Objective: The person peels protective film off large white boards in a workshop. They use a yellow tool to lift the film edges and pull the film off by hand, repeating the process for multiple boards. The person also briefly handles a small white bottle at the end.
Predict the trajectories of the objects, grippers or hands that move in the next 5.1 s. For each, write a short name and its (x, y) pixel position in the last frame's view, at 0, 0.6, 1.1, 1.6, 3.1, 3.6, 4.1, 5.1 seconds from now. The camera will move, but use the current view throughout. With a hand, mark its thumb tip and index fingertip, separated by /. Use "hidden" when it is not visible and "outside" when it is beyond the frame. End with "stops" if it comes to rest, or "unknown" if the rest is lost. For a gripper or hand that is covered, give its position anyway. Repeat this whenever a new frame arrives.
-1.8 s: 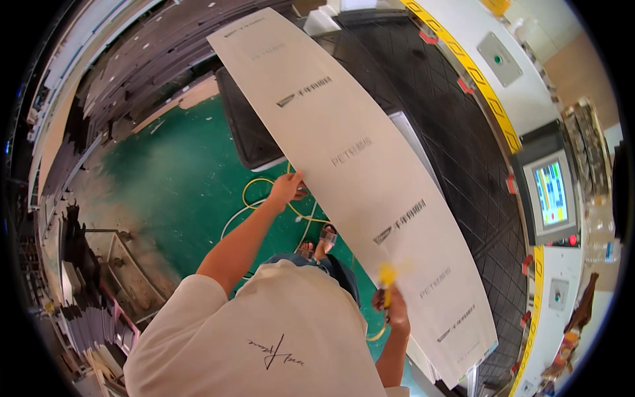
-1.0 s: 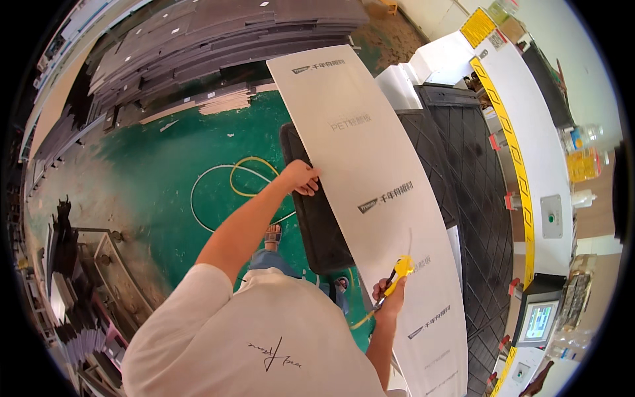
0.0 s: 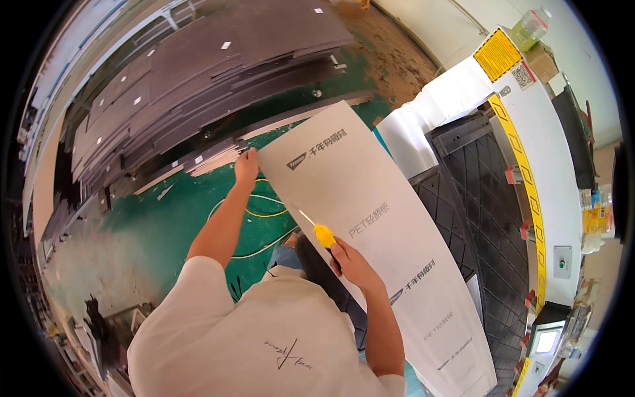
long white printed board: (427, 308) (430, 287) (433, 303) (422, 306) (457, 362) (458, 357) (492, 375) (504, 356)
yellow air blow gun with hose: (324, 236) (385, 202) (353, 292) (412, 361) outside outside outside outside
left hand: (254, 150)/(257, 154) (343, 130)/(338, 109) (393, 191)/(402, 172) (424, 259)/(436, 243) (423, 378)/(441, 377) (421, 364)/(440, 364) (491, 374)/(496, 369) (520, 350)/(530, 341)
right hand: (338, 241)/(330, 237) (379, 211)/(370, 212) (372, 299)/(356, 306) (405, 371)/(393, 365) outside outside outside outside

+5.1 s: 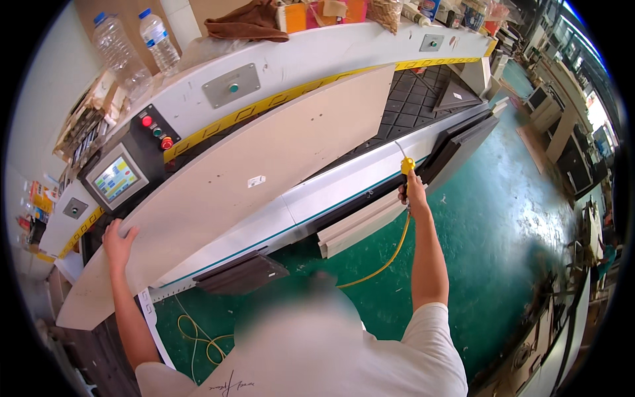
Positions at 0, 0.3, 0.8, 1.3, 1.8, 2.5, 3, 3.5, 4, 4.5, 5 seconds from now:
long white printed board: (203, 203) (209, 203) (212, 203) (158, 240) (123, 272) (112, 282) (87, 312) (80, 320) (103, 287) (122, 273) (143, 269)
yellow air blow gun with hose: (408, 167) (395, 146) (415, 155) (260, 222) (160, 273) (115, 314) (84, 326) (92, 336) (157, 325) (188, 372) (342, 264)
left hand: (134, 229)/(120, 221) (164, 198)/(151, 196) (173, 194)/(159, 192) (149, 214)/(138, 213) (91, 275)/(86, 274) (84, 268)/(87, 262) (62, 303)/(67, 303) (64, 309)/(64, 303) (70, 310)/(64, 303) (95, 280)/(85, 265) (109, 304)/(111, 290)
right hand: (410, 171)/(402, 181) (409, 151)/(399, 160) (419, 150)/(411, 160) (269, 222)/(268, 229) (163, 284)/(172, 282) (118, 322)/(120, 314) (87, 330)/(84, 321) (92, 337)/(91, 329) (158, 332)/(166, 334) (191, 371)/(198, 376) (343, 268)/(336, 267)

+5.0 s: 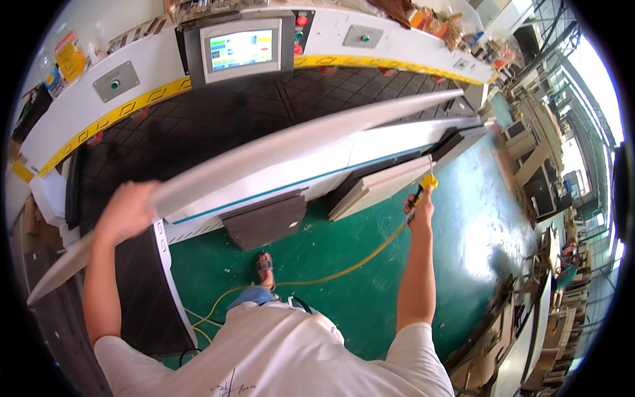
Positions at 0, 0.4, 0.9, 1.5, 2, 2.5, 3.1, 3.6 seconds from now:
long white printed board: (248, 159) (292, 205) (287, 201) (228, 221) (233, 224) (236, 224) (302, 185) (313, 180)
yellow air blow gun with hose: (428, 184) (427, 189) (446, 180) (286, 208) (195, 325) (226, 322) (330, 210) (358, 206)
small dark scraper blade: hidden hidden hidden hidden hidden hidden (378, 172) (413, 172)
left hand: (152, 213)/(162, 191) (219, 296)/(229, 271) (235, 284)/(240, 259) (292, 265)/(277, 241) (207, 317)/(207, 314) (237, 323)/(233, 321) (347, 223)/(338, 216) (370, 206)/(363, 213)
right hand: (431, 185)/(419, 188) (430, 186)/(418, 192) (447, 182)/(438, 185) (295, 234)/(277, 218) (145, 55)/(145, 45) (155, 64)/(154, 60) (378, 167)/(376, 168) (415, 171)/(410, 171)

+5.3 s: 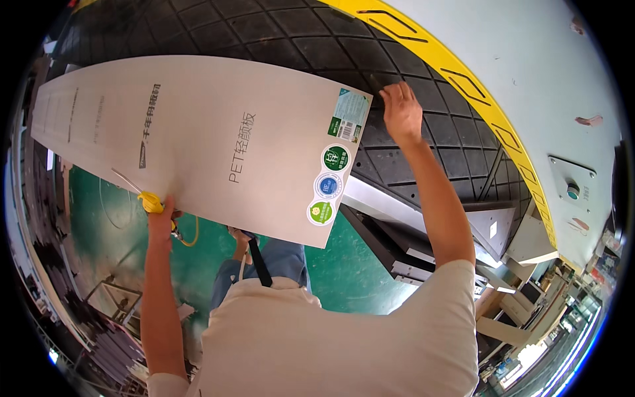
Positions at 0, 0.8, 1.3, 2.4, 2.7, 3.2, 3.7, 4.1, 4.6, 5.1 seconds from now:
long white printed board: (87, 117) (88, 120) (85, 125) (86, 133) (84, 135) (83, 143) (81, 142) (75, 140) (80, 119) (86, 114)
yellow air blow gun with hose: (151, 202) (151, 199) (151, 198) (151, 197) (153, 194) (151, 192) (154, 185) (167, 180) (159, 193) (127, 183)
small dark scraper blade: (378, 87) (370, 88) hidden hidden hidden hidden hidden (330, 267) (324, 92) (411, 117)
left hand: (171, 197)/(170, 199) (172, 194)/(171, 199) (173, 192)/(174, 198) (172, 191)/(173, 195) (174, 189)/(175, 195) (174, 188)/(176, 193) (175, 185)/(178, 186) (186, 182)/(189, 184) (179, 199)/(179, 200) (144, 184)/(145, 187)
right hand: (383, 90)/(387, 92) (377, 98)/(373, 94) (377, 127)/(372, 123) (349, 198)/(346, 194) (370, 170)/(366, 169) (332, 274)/(327, 271) (354, 189)/(351, 188) (329, 272)/(332, 269) (324, 98)/(328, 93) (408, 121)/(411, 123)

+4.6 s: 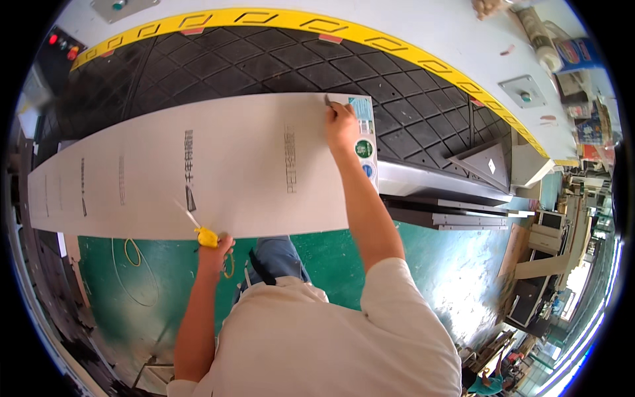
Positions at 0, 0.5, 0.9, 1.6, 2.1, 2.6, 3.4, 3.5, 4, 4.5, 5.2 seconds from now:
long white printed board: (102, 184) (103, 182) (102, 189) (112, 193) (107, 193) (105, 191) (105, 194) (107, 193) (116, 192) (127, 190) (119, 198)
yellow air blow gun with hose: (206, 237) (166, 240) (120, 256) (92, 244) (95, 240) (96, 239) (97, 242) (97, 241) (101, 237) (85, 234) (82, 236)
small dark scraper blade: (329, 104) (394, 103) (377, 99) hidden hidden (381, 95) (381, 101) (382, 99) hidden hidden (378, 102)
left hand: (229, 236)/(227, 238) (185, 236)/(185, 239) (133, 244)/(139, 247) (105, 243)/(107, 239) (104, 228)/(110, 230) (105, 228)/(111, 234) (106, 231)/(112, 237) (105, 232)/(112, 237) (111, 233)/(116, 238) (94, 232)/(98, 235) (91, 234)/(94, 238)
right hand: (331, 108)/(332, 104) (393, 106)/(395, 107) (373, 99)/(376, 99) (259, 100)/(258, 102) (365, 97)/(365, 99) (380, 99)/(382, 97) (376, 100)/(379, 103) (380, 102)/(384, 102) (270, 98)/(269, 96) (158, 118)/(157, 117) (371, 102)/(377, 103)

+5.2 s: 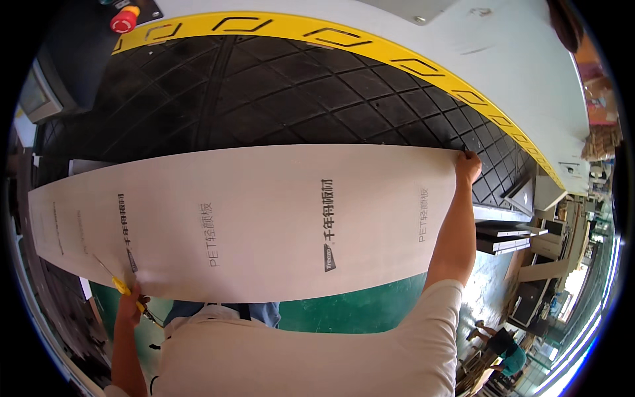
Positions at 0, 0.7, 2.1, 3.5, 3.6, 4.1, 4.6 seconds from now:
long white printed board: (167, 234) (199, 228) (191, 232) (203, 229) (203, 228) (198, 227) (140, 241)
yellow air blow gun with hose: (122, 287) (119, 285) (97, 281) (98, 280) (97, 281) (68, 286) (107, 283)
small dark scraper blade: (466, 151) hidden hidden (108, 162) (113, 169) (152, 180) (169, 206)
left hand: (136, 283)/(139, 286) (133, 287)/(135, 286) (112, 280)/(113, 282) (106, 286)/(109, 288) (105, 285)/(108, 286) (76, 289)/(73, 283) (106, 290)/(106, 285)
right hand: (462, 151)/(464, 151) (255, 145)/(253, 146) (234, 148)/(233, 145) (109, 170)/(109, 168) (114, 172)/(115, 167) (148, 173)/(156, 169) (166, 200)/(172, 195)

